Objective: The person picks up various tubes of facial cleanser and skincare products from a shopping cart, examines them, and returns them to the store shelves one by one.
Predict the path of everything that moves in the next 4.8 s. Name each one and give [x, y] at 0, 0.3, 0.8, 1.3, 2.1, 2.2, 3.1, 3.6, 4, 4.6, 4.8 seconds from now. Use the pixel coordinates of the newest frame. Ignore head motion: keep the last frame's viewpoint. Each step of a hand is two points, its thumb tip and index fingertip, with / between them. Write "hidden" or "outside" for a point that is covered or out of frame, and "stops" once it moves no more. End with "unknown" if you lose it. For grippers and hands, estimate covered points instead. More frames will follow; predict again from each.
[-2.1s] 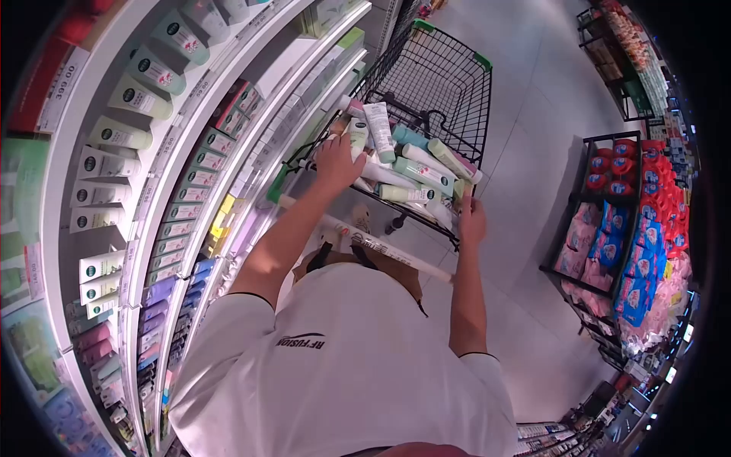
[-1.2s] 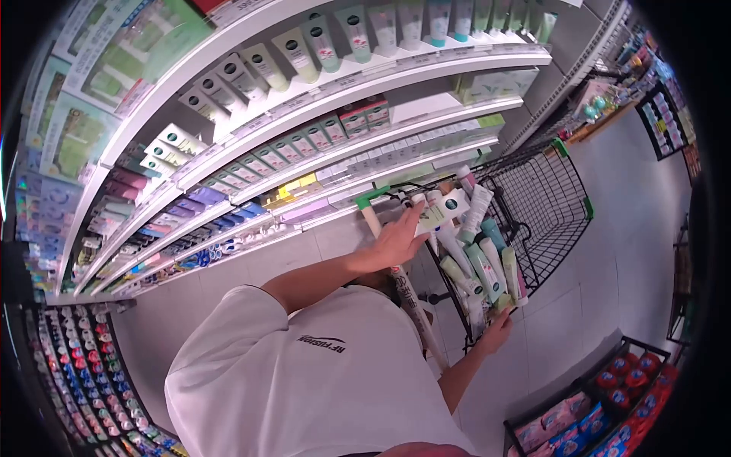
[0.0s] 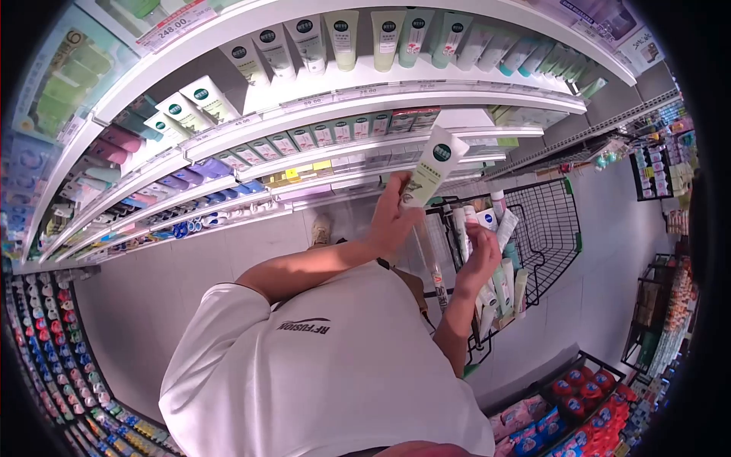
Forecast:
white and pale green cleanser tube with dark green logo: [433, 167] [353, 125] [271, 113] [268, 70] [245, 83] stops
left hand: [420, 214]/[416, 181] [347, 174]/[334, 140] [267, 154]/[250, 122] [243, 139]/[228, 109] [256, 142]/[246, 112] [256, 142]/[245, 113] [280, 165]/[285, 159] [402, 221]/[418, 224] [448, 250]/[456, 255] [455, 256]/[460, 248] [456, 255]/[462, 247]
right hand: [482, 233]/[471, 231] [368, 155]/[369, 141] [262, 135]/[267, 121] [258, 86]/[266, 75] [250, 98]/[253, 84] [248, 99]/[251, 85] [312, 134]/[323, 116] [436, 267]/[445, 260] [475, 287]/[484, 283] [497, 247]/[517, 244] [491, 244]/[512, 240]

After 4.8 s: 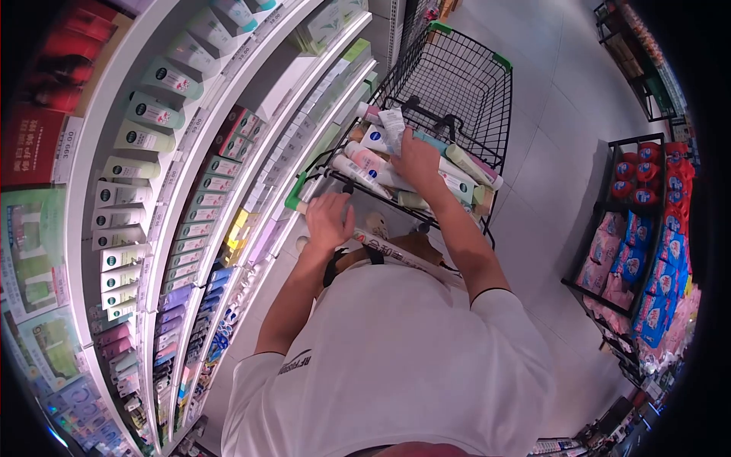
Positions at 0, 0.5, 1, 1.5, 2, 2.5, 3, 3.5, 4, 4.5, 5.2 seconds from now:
mint green tube with pink flower print: [395, 133] [405, 136] [419, 140] [428, 163] [394, 177] [256, 259] [211, 337] [199, 358] [207, 334] [175, 204] [154, 119]
black wire shopping cart with green corners: [427, 135] [430, 137] [442, 126] [457, 123] [464, 114] stops
left hand: [350, 208]/[348, 197] [353, 207]/[350, 196] [362, 185]/[356, 176] [378, 176]/[371, 169] [374, 192]/[369, 183] [278, 295]/[254, 271] [222, 345]/[215, 336] [208, 362]/[211, 357] [215, 335]/[208, 328] [179, 218]/[162, 205] [165, 130]/[157, 138]
right hand: [391, 157]/[409, 133] [430, 147]/[402, 145] [424, 151]/[404, 151] [429, 172]/[412, 170] [381, 191]/[383, 187] [249, 274]/[254, 276] [206, 342]/[205, 335] [202, 377]/[198, 361] [206, 345]/[197, 324] [175, 215]/[167, 200] [161, 122]/[161, 115]

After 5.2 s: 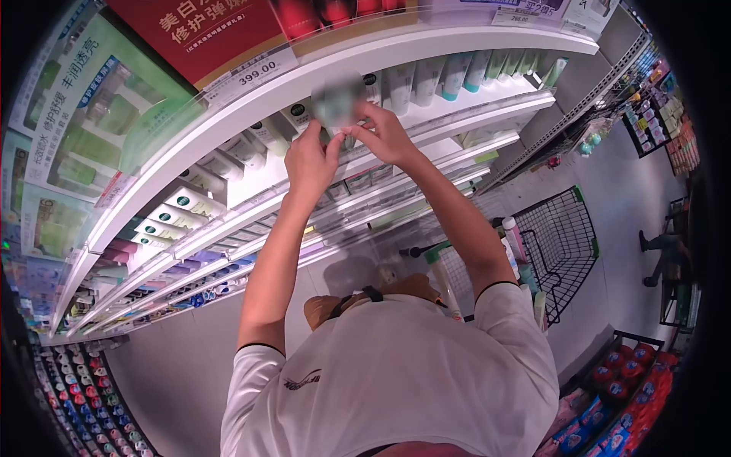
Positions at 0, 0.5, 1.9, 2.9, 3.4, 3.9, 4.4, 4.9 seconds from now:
mint green tube with pink flower print: hidden hidden [526, 303] [526, 303] [542, 297] [574, 301] [525, 252] [440, 127]
black wire shopping cart with green corners: [528, 260] [528, 260] [524, 277] [536, 265] [542, 261] [546, 268] [553, 258] [553, 258]
left hand: [342, 137]/[326, 135] [343, 141]/[328, 137] [424, 285]/[435, 287] [481, 302]/[485, 276] [494, 304]/[490, 277] [500, 307]/[496, 277] [514, 268]/[515, 235] [431, 158]/[421, 126]
right hand: [346, 129]/[346, 118] [347, 134]/[349, 122] [478, 351]/[480, 348] [556, 325]/[549, 330] [553, 313]/[546, 316] [586, 318]/[579, 322] [553, 253]/[555, 256] [429, 152]/[430, 138]

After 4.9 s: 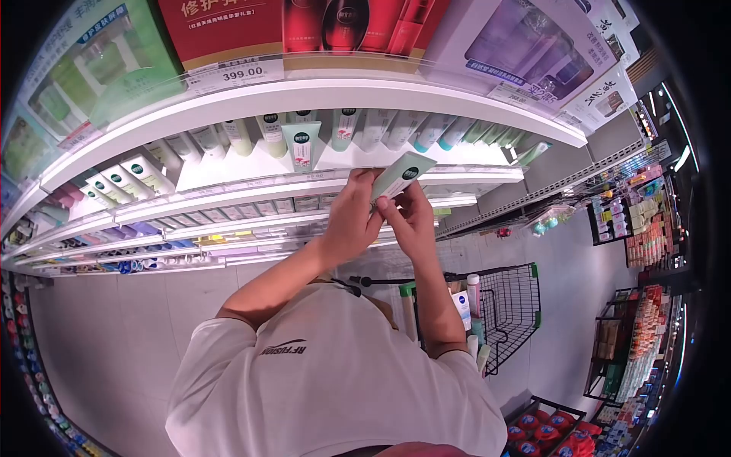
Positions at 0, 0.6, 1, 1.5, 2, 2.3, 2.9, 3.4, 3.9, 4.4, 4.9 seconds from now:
mint green tube with pink flower print: [400, 177] [355, 134] [350, 141] stops
black wire shopping cart with green corners: [482, 320] [482, 320] [482, 320] [482, 320] [482, 320] [482, 320] [482, 320] [476, 333] [474, 333] [472, 332] [467, 332]
left hand: [380, 204]/[381, 171] [371, 188]/[335, 140] [364, 189]/[334, 147] [364, 195]/[335, 152] [351, 209]/[331, 160] [390, 259]/[398, 217] [436, 325]/[456, 307] [430, 332]/[440, 322] [444, 315]/[445, 308] stops
right hand: [380, 198]/[386, 185] [346, 146]/[359, 138] [345, 156]/[359, 145] [346, 160]/[357, 144] [366, 159]/[379, 143] [389, 229]/[367, 234] [431, 310]/[415, 323] [444, 365]/[442, 364] [445, 378]/[443, 376] [450, 395]/[448, 393] [453, 396]/[466, 391]

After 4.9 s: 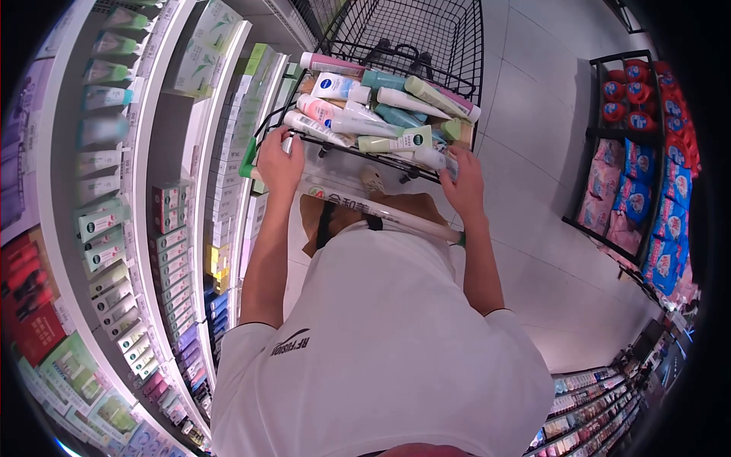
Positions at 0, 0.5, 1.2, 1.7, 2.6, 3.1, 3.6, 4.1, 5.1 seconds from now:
white tube with light green end: [435, 160] [424, 155] [261, 202] [171, 283] [158, 319] [154, 320] [154, 322] [156, 311] [114, 201]
black wire shopping cart with green corners: [391, 89] [381, 84] [394, 72] stops
left hand: [296, 138]/[287, 129] [295, 141]/[285, 133] [260, 221]/[250, 198] [166, 308]/[161, 298] [166, 342]/[162, 330] [153, 338]/[166, 324] [152, 337]/[166, 323] [153, 326]/[169, 314] [130, 242]/[124, 236]
right hand: [446, 170]/[453, 149] [430, 170]/[434, 148] [264, 225]/[239, 203] [175, 292]/[144, 267] [141, 316]/[141, 312] [143, 324]/[148, 326] [143, 326]/[151, 329] [147, 315]/[153, 315] [106, 202]/[110, 196]

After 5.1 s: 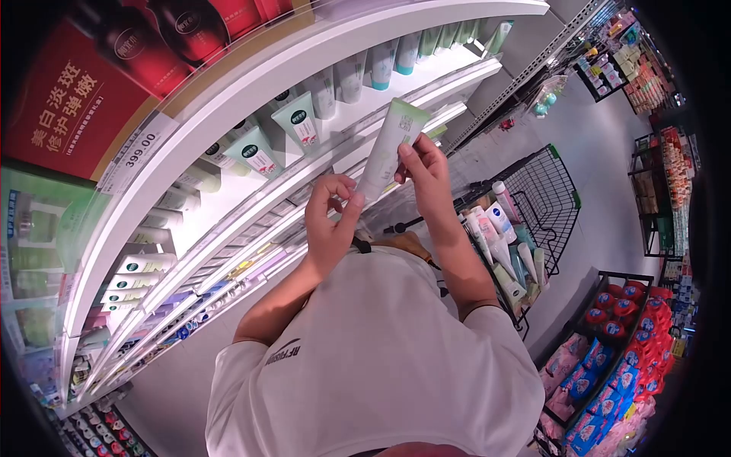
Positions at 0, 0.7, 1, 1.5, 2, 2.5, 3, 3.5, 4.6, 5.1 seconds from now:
white tube with light green end: [389, 149] [338, 100] stops
white tube with light green end: hidden hidden hidden hidden [504, 259] [504, 259] [504, 259] [506, 265] [528, 255] [515, 270]
left hand: [355, 197]/[348, 184] [379, 162]/[354, 128] [375, 160]/[353, 126] [374, 160]/[353, 128] [391, 216]/[389, 190] [420, 276]/[428, 263] [488, 272]/[494, 260] [500, 262]/[508, 254] [528, 271]/[529, 263] [515, 272]/[527, 279]
right hand: [402, 144]/[391, 139] [348, 101]/[342, 96] [345, 108]/[341, 102] [348, 107]/[342, 97] [423, 163]/[417, 156] [450, 287]/[455, 283] [496, 296]/[499, 292] [530, 303]/[529, 302] [540, 289]/[538, 282] [533, 272]/[520, 256]

